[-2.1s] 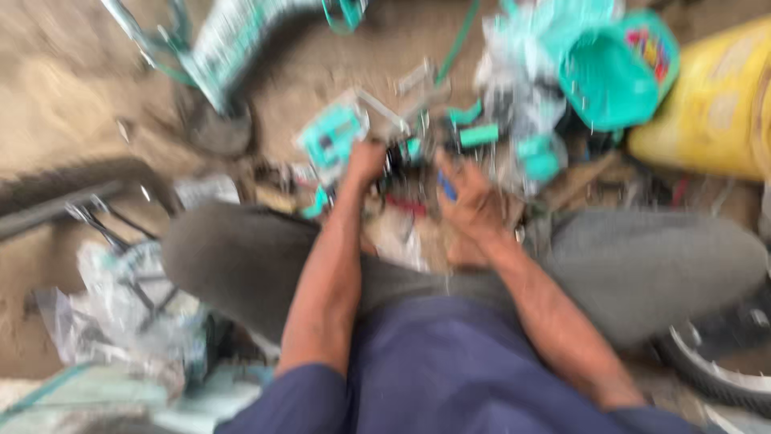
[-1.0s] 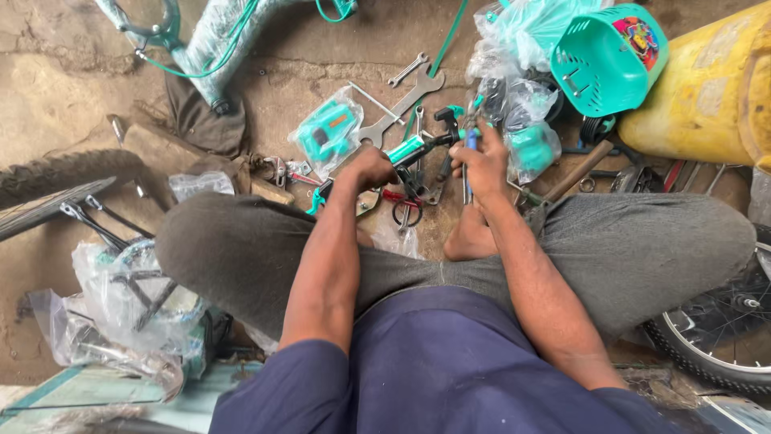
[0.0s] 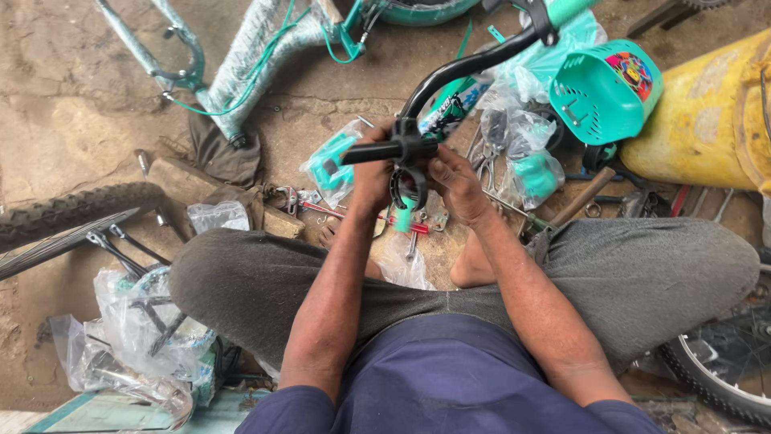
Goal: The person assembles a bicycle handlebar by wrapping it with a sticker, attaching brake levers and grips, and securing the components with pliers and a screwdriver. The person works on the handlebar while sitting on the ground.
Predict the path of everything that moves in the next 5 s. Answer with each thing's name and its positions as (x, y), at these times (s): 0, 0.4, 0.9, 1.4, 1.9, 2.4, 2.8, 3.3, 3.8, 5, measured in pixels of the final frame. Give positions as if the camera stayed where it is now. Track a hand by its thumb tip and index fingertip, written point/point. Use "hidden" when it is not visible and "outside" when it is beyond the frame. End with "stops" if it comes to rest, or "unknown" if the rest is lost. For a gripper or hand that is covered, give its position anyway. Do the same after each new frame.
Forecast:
black handlebar with teal grips: (412, 135) (348, 152) (366, 157) (356, 162) (355, 158) (356, 155) (351, 151) (346, 153) (351, 154) (438, 169)
blue-handled pliers: (443, 182) (417, 182) stops
long silver stem bolt: (366, 122) (366, 122) (366, 122) (366, 122) (384, 129) (383, 154) (411, 113) (380, 131) (377, 158) hidden
left hand: (404, 140)/(406, 125) (356, 132)/(352, 131) (361, 156)/(366, 160) (280, 166)/(310, 153) (309, 153)/(317, 157) (304, 148)/(304, 148) (342, 120)/(337, 115) (301, 125)/(304, 120) (333, 138)/(327, 149) (384, 92)/(408, 127)
right hand: (433, 166)/(416, 153) (474, 132)/(474, 124) (439, 151)/(438, 134) (394, 143)/(398, 144) (402, 156)/(409, 150) (398, 181)/(401, 171) (419, 132)/(414, 145) (404, 154)/(400, 149) (399, 171)/(394, 160) (421, 140)/(424, 137)

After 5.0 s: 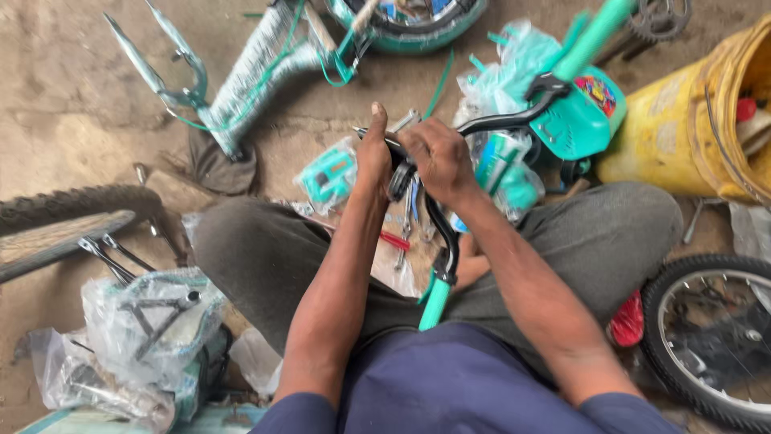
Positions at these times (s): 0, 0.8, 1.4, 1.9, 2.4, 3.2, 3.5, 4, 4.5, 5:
black handlebar with teal grips: (422, 163) (394, 166) (392, 175) (399, 177) (396, 175) (399, 175) (396, 172) (400, 178) stops
left hand: (374, 98)/(395, 129) (324, 142)/(334, 141) (323, 142)/(336, 145) (346, 145)/(348, 139) (340, 147)/(337, 144) (338, 147)/(338, 140) (335, 143)/(337, 141) (338, 148)/(341, 142) (344, 155)/(348, 150) (347, 155)/(350, 151)
right hand: (405, 131)/(409, 131) (400, 142)/(388, 155) (394, 149)/(385, 159) (403, 154)/(395, 162) (418, 180)/(413, 174) (416, 173)/(412, 174) (420, 180)/(418, 179) (421, 177)/(416, 181) (419, 186)/(418, 182) (417, 187)/(423, 180)

